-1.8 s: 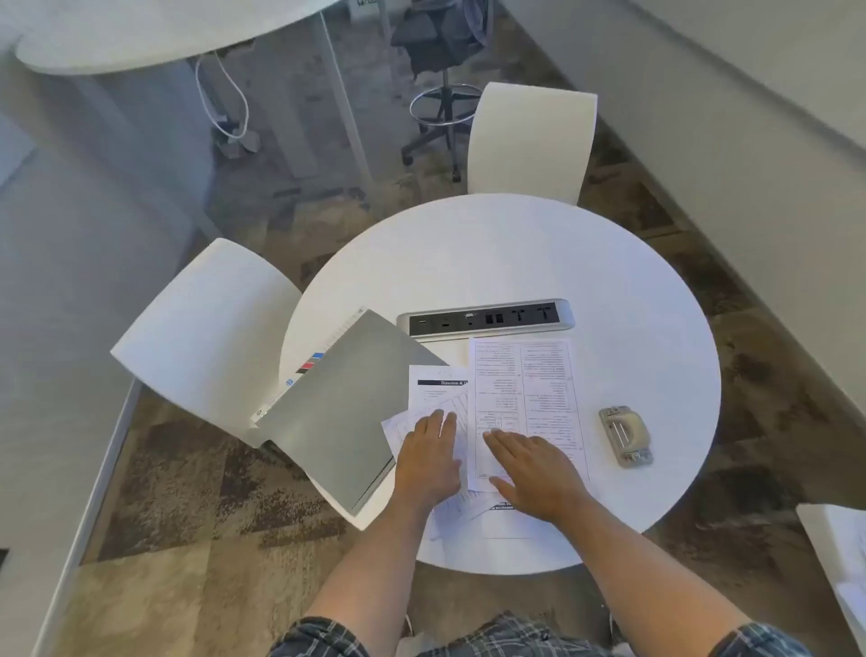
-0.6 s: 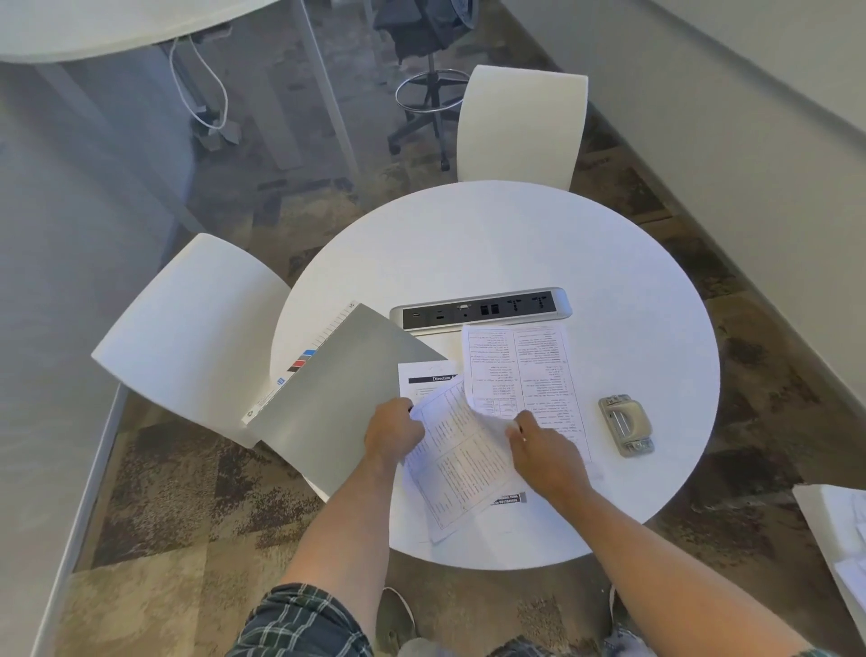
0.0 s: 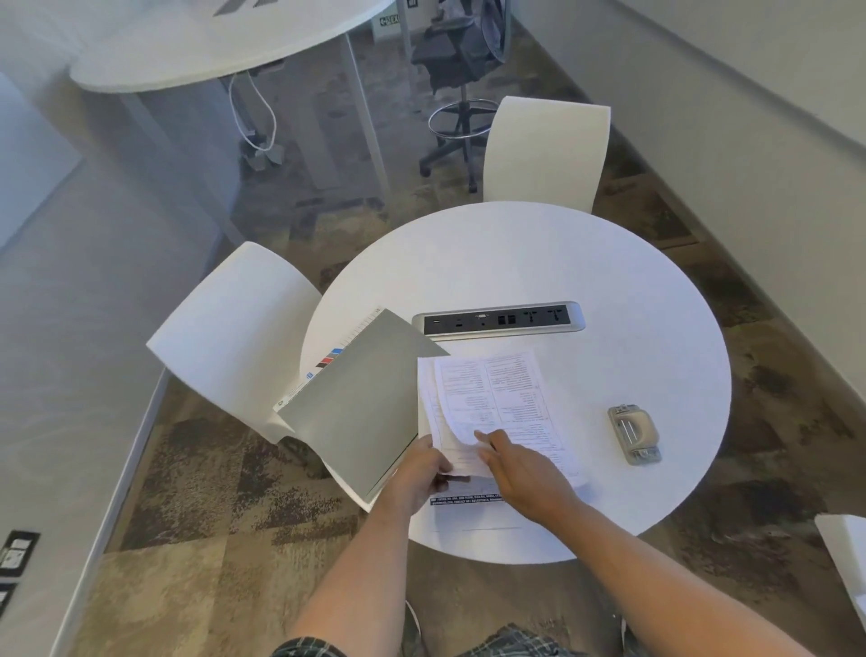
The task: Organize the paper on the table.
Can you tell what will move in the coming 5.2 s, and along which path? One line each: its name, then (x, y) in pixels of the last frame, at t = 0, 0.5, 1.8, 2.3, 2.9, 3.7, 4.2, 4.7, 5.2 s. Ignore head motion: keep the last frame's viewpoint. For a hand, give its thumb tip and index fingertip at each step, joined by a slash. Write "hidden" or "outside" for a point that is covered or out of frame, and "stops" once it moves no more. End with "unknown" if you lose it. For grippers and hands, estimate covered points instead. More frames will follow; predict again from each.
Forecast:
stack of printed paper sheets: (495, 423) (499, 429) (486, 429) (509, 424) (506, 372) (516, 411) (516, 424) (502, 461) (505, 458)
left hand: (444, 476)/(455, 450) (459, 472)/(471, 457) (457, 421)/(466, 427) (466, 443)/(468, 424) (484, 400)/(475, 376) (486, 412)/(479, 389) (469, 409)/(473, 408) (464, 455)/(465, 458) (444, 465)/(449, 461)
right hand: (485, 449)/(483, 436) (499, 477)/(483, 465) (481, 482)/(458, 464) (534, 408)/(539, 399) (538, 384)/(538, 369) (542, 418)/(554, 406) (553, 409)/(556, 403) (591, 431)/(593, 423) (645, 432)/(643, 418)

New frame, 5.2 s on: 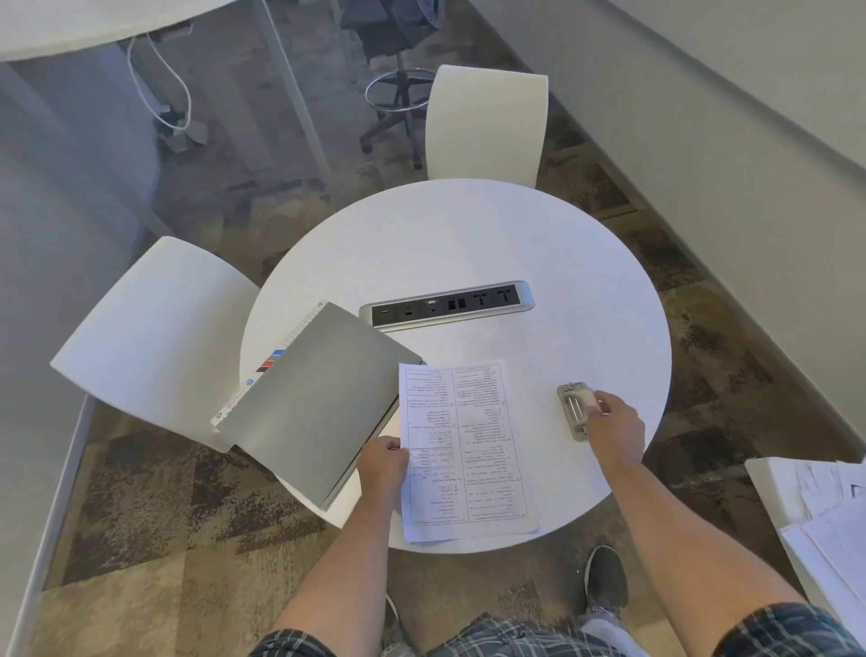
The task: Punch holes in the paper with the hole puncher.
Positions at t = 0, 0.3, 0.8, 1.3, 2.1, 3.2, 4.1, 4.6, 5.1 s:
stack of printed paper sheets: (463, 448) (470, 445) (473, 443) (479, 440) (488, 447) (489, 435) (490, 435) (490, 436) (520, 424)
metal hole puncher: (580, 410) (556, 418) (545, 424) (546, 423) (549, 424) (549, 423) (546, 422) (578, 414) (599, 400)
left hand: (402, 462)/(406, 458) (411, 459)/(419, 457) (417, 456)/(423, 452) (422, 454)/(427, 451) (426, 458)/(433, 454) (429, 446)/(440, 440) (432, 445)/(433, 444) (433, 444)/(433, 441) (465, 432)/(462, 428)
right hand: (596, 408)/(593, 394) (575, 414)/(569, 401) (558, 415)/(555, 409) (557, 415)/(553, 409) (557, 419)/(555, 421) (550, 413)/(562, 430) (548, 415)/(570, 429) (587, 400)/(598, 419) (610, 387)/(625, 396)

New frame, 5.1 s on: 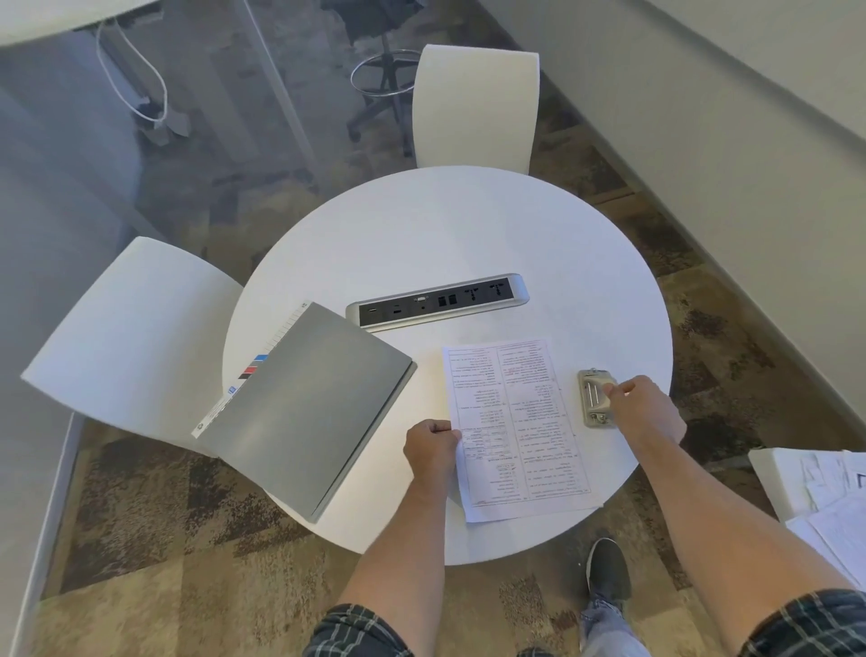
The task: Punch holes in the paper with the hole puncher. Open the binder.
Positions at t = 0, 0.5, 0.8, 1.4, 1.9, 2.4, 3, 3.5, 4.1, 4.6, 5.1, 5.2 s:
stack of printed paper sheets: (514, 427) (518, 410) stops
gray ring binder: (304, 408) (304, 408) (306, 404) (307, 402) (324, 419) (348, 427) (348, 422) (297, 443) stops
left hand: (458, 436)/(454, 431) (430, 421)/(430, 417) (362, 447)/(325, 417) (280, 456)/(249, 472) (312, 474)/(274, 476) (331, 526)/(292, 477) (308, 515)/(288, 470) (192, 502)/(210, 520) (290, 470)/(272, 433) (335, 478)/(311, 431) (329, 488)/(322, 456) (328, 488)/(325, 459)
right hand: (608, 384)/(624, 393) (509, 448)/(502, 425) (478, 437)/(476, 418) (392, 438)/(401, 412) (385, 398)/(379, 424) (402, 412)/(405, 425) (414, 467)/(407, 419) (430, 461)/(413, 424) (427, 454)/(411, 420) (359, 491)/(328, 437) (327, 489)/(326, 447) (324, 489)/(326, 452)

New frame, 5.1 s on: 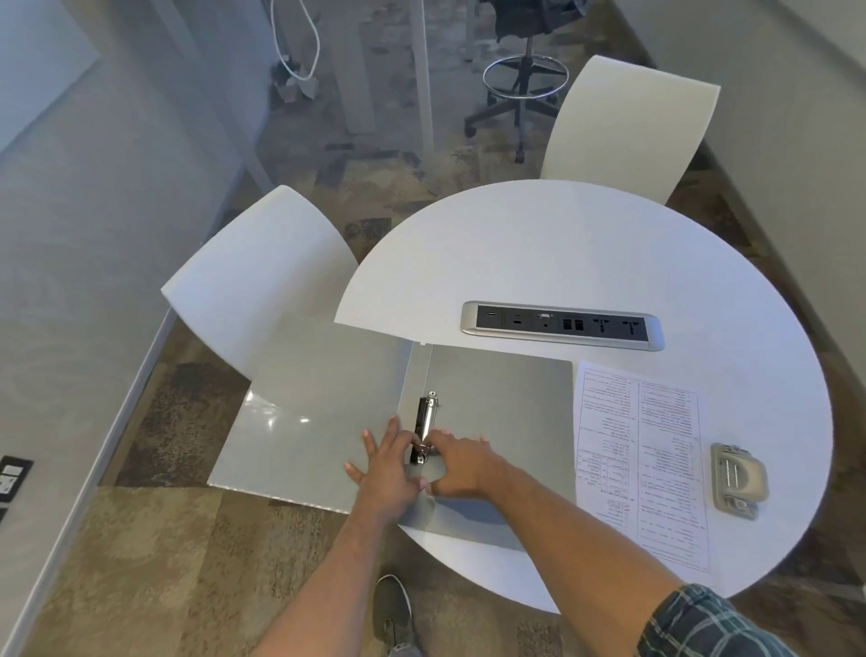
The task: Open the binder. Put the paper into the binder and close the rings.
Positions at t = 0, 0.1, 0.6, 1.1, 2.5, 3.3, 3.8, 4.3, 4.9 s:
stack of printed paper sheets: (639, 467) (639, 467) (639, 467) (639, 467) (639, 467) (641, 470) (654, 474) (708, 425) (637, 434)
gray ring binder: (410, 431) (410, 431) (410, 431) (410, 431) (417, 436) (418, 433) (418, 433) (416, 434) (436, 445)
left hand: (420, 483)/(420, 449) (420, 483)/(423, 453) (420, 485)/(420, 460) (420, 487)/(415, 463) (572, 553)/(578, 494) (577, 551)/(581, 494) (577, 552)/(580, 495) (600, 551)/(570, 473) (586, 598)/(543, 497)
right hand: (425, 486)/(426, 441) (422, 485)/(425, 446) (438, 474)/(430, 451) (457, 479)/(430, 455) (668, 525)/(716, 525) (695, 513)/(708, 533) (689, 500)/(694, 506) (771, 480)/(760, 468) (686, 490)/(682, 479)

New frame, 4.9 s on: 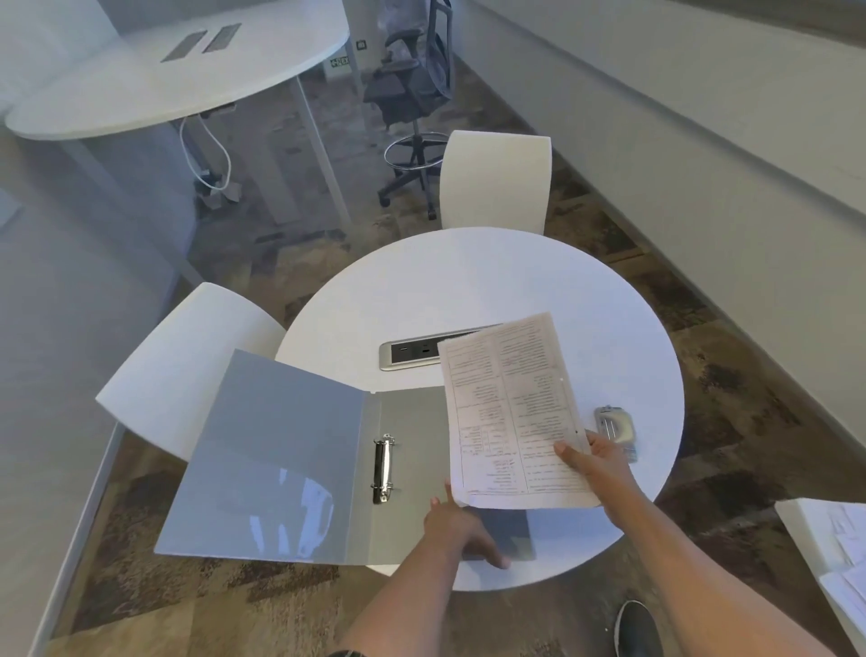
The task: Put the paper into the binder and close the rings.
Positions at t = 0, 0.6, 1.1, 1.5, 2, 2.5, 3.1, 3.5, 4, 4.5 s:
stack of printed paper sheets: (514, 413) (528, 457) (526, 463) (506, 416) (481, 459) (510, 477) (514, 498) (514, 500) (506, 492) (510, 491)
gray ring binder: (365, 471) (438, 483) (437, 486) (424, 483) stops
left hand: (509, 566)/(469, 493) (483, 535)/(499, 524) (438, 519)/(425, 498) (441, 450)/(455, 464) (460, 434)/(476, 447) (469, 455)/(453, 454) (466, 454)/(460, 455) (468, 448)/(465, 450) (457, 449)/(459, 455) (464, 453)/(458, 455)
right hand: (556, 446)/(554, 439) (568, 485)/(571, 476) (572, 477)/(573, 469) (542, 450)/(539, 436) (461, 477)/(450, 471) (541, 435)/(543, 459) (556, 487)/(557, 484) (552, 494)/(552, 480) (548, 483)/(552, 470) (546, 496)/(556, 478)

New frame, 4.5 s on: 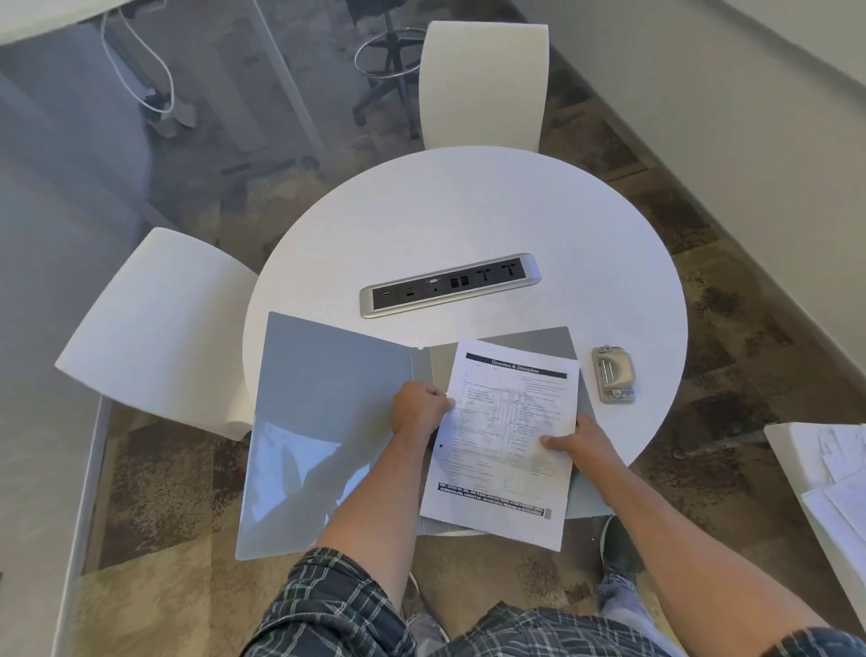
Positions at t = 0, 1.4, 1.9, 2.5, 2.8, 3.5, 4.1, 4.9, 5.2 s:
stack of printed paper sheets: (503, 439) (513, 429) (512, 428) (514, 436) (516, 434) (521, 425) stops
left hand: (455, 403)/(448, 406) (456, 396)/(451, 405) (453, 407)/(451, 408) (458, 400)/(453, 410) (461, 396)/(453, 409) (466, 424)/(459, 425) (458, 447)/(454, 452) (463, 448)/(466, 457) (462, 446)/(465, 454)
right hand: (540, 443)/(551, 423) (548, 453)/(550, 433) (549, 451)/(549, 433) (552, 455)/(553, 434) (551, 452)/(554, 433) (562, 438)/(576, 428) (562, 454)/(569, 444) (578, 445)/(594, 415) (584, 459)/(592, 422)

